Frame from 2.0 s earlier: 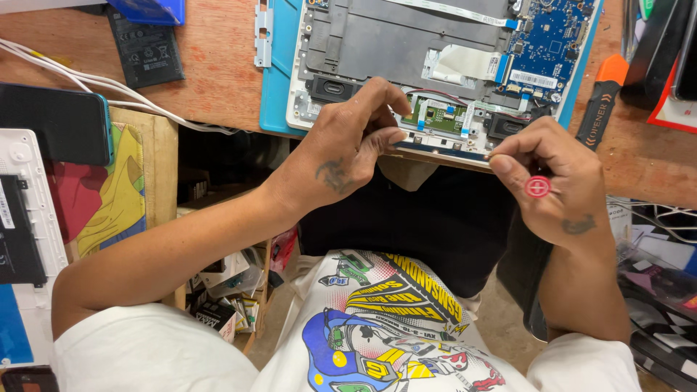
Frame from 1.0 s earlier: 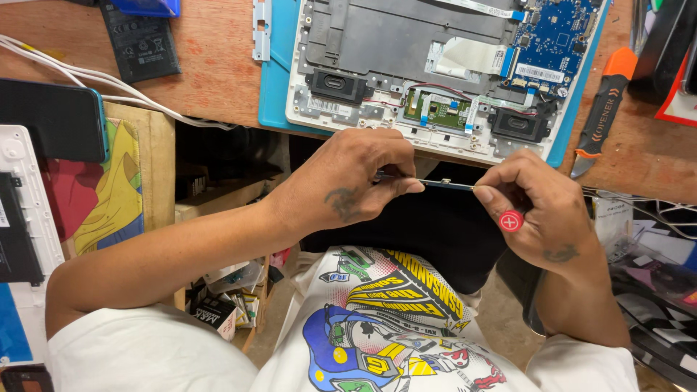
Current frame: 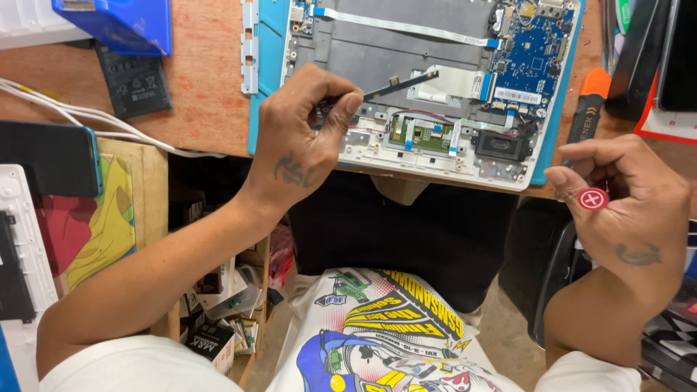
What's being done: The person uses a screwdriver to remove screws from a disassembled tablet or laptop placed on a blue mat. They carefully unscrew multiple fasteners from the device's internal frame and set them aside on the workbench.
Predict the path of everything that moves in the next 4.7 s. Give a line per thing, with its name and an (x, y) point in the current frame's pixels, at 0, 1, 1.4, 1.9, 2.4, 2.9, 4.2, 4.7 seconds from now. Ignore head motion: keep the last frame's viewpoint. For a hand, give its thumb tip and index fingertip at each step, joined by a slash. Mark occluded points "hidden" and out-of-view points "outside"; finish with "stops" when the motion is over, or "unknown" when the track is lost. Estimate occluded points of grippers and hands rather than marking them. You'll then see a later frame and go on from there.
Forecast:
silver screwdriver with red cap: (594, 197) (528, 181) (497, 192) (497, 183) (492, 174) (485, 175) (497, 167) (489, 166)
narrow blue circuit board strip: (392, 88) (434, 173) (433, 176) (432, 174) (422, 156) stops
left hand: (361, 99)/(354, 102) (399, 174)/(410, 157) (398, 182)/(417, 158) (391, 184)/(411, 164) (387, 168)/(376, 148) (378, 155)/(372, 142) stops
right hand: (557, 167)/(573, 160) (507, 191)/(516, 171) (468, 197)/(470, 176) (472, 181)/(475, 170) (477, 165)/(485, 166) (469, 162)/(478, 160) (477, 153)/(478, 144) (474, 162)/(477, 153)

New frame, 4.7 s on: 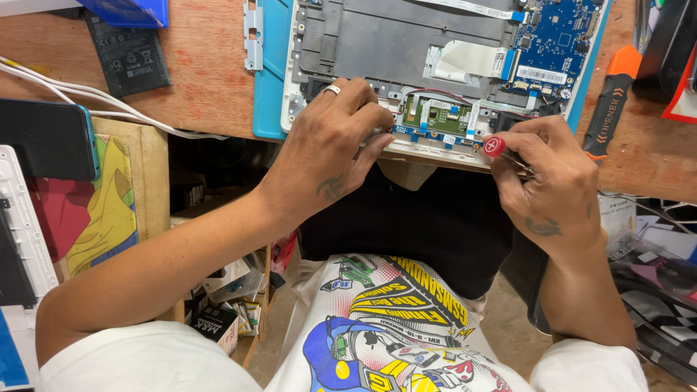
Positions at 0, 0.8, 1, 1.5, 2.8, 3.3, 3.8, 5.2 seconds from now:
silver screwdriver with red cap: (509, 156) (504, 154) (505, 152) (509, 153) hidden hidden outside (469, 14)
tiny screw: hidden hidden hidden hidden hidden hidden outside (371, 51)
left hand: (392, 140)/(385, 125) (390, 143)/(383, 128) (390, 141)/(384, 125) (386, 144)/(382, 122) (378, 84)/(375, 77) (376, 80)/(373, 70) (375, 73)/(367, 60) (368, 61)/(362, 52)
right hand: (492, 151)/(496, 141) (488, 148)/(495, 142) (488, 146)/(496, 139) (486, 145)/(498, 134) outside outside outside (461, 19)/outside

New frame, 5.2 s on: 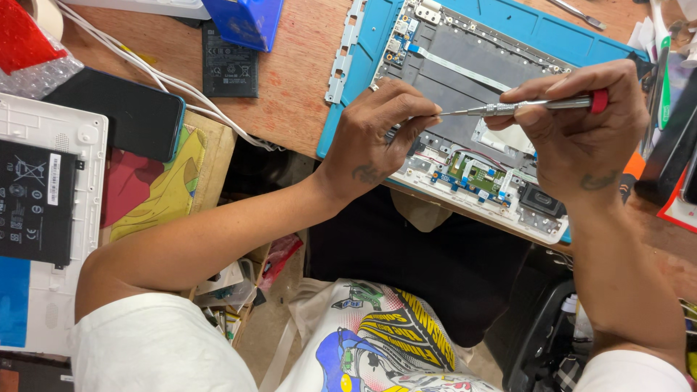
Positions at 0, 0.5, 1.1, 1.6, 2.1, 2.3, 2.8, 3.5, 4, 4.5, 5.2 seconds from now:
silver screwdriver with red cap: (525, 107) (565, 156) (581, 209) (576, 210) (560, 204) (572, 211) (559, 208) (553, 205) hidden hidden (532, 89)
tiny screw: (439, 114) (457, 139) (520, 195) (517, 199) (516, 199) (514, 198) (513, 199) (513, 199) hidden hidden hidden
left hand: (434, 122)/(432, 114) (449, 152)/(448, 108) (448, 181)/(449, 171) (447, 181)/(443, 175) (446, 180)/(445, 172) (446, 178)/(445, 169) (445, 178)/(443, 170) (438, 172)/(439, 165) (437, 166)/(438, 160) (436, 161)/(436, 155) (434, 119)/(423, 94)
right hand: (519, 109)/(561, 94) (548, 166)/(607, 141) (557, 205)/(598, 196) (552, 207)/(584, 197) (542, 206)/(565, 179) (540, 208)/(559, 184) (540, 196)/(557, 184) (530, 208)/(558, 188) (606, 70)/(621, 81) (574, 44)/(580, 48) (527, 93)/(569, 77)

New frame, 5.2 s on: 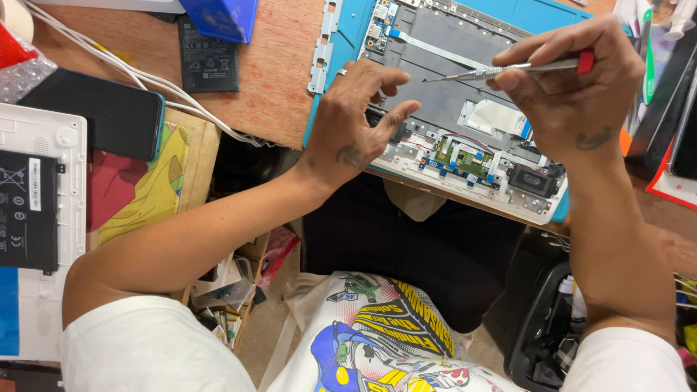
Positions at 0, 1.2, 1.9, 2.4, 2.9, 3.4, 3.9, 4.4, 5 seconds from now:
silver screwdriver with red cap: (512, 71) (500, 88) (502, 87) (502, 91) (502, 91) (534, 77) (490, 154) (472, 154) (438, 150)
tiny screw: (424, 81) (418, 100) (419, 102) (418, 105) (418, 106) (436, 90) (420, 155) (418, 155) (414, 157)
left hand: (417, 105)/(404, 81) (410, 108)/(409, 101) (412, 109)/(410, 101) (414, 113)/(411, 105) (416, 115)/(411, 110) (403, 110)/(412, 83) (394, 147)/(404, 144) (397, 149)/(400, 153) (396, 150)/(398, 152)
right hand: (508, 75)/(548, 56) (495, 91)/(529, 69) (508, 86)/(529, 68) (497, 96)/(529, 75) (498, 95)/(531, 76) (534, 86)/(576, 63) (467, 154)/(495, 137) (453, 162)/(473, 141) (423, 157)/(431, 127)

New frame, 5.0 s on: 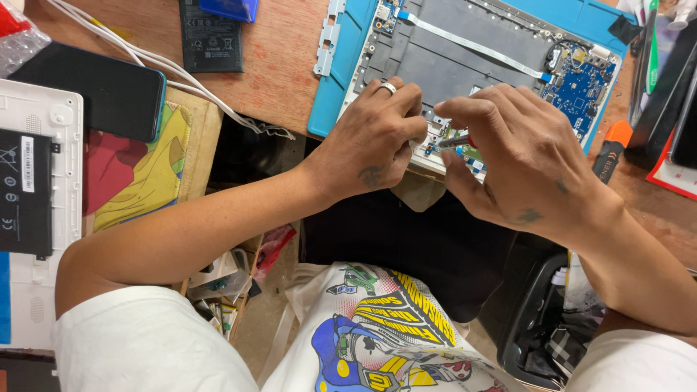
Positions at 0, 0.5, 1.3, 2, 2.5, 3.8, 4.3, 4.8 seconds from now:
silver screwdriver with red cap: (456, 142) (456, 149) (456, 152) (578, 133) (669, 120) (619, 154) (620, 138) (615, 145)
left hand: (407, 140)/(409, 143) (405, 140)/(409, 144) (406, 142)/(409, 147) (406, 143)/(410, 148) (415, 150)/(421, 147) (424, 153)/(426, 149) (425, 159)/(427, 153) (423, 166)/(423, 160)
right hand: (440, 149)/(450, 117) (434, 159)/(454, 138) (441, 161)/(459, 145) (441, 160)/(458, 147) (643, 130)/(668, 123) (583, 158)/(601, 165) (584, 159)/(594, 167) (580, 167)/(589, 177)

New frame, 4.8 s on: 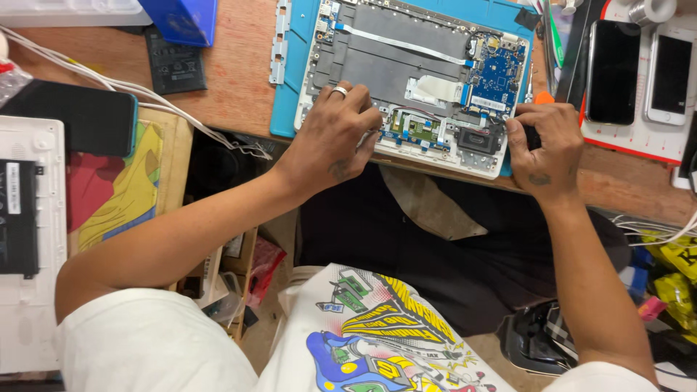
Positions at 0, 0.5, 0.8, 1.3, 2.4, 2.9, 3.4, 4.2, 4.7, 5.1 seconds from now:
silver screwdriver with red cap: (529, 96) (529, 90) (530, 91) (519, 89) (500, 129) stops
left hand: (372, 134)/(371, 129) (370, 134)/(369, 130) (371, 133)/(370, 131) (379, 134)/(382, 123) (375, 131)/(381, 121) (378, 130)/(380, 119) (379, 129)/(381, 117) (330, 62)/(333, 49) outside unknown
right hand: (509, 121)/(518, 128) (511, 120)/(518, 127) (509, 121)/(515, 124) (511, 120)/(518, 118) (494, 48)/(499, 34) (482, 24)/(488, 22) (464, 33)/(475, 30) (474, 53)/(474, 45) (471, 44)/(475, 42) (460, 33)/(467, 33)

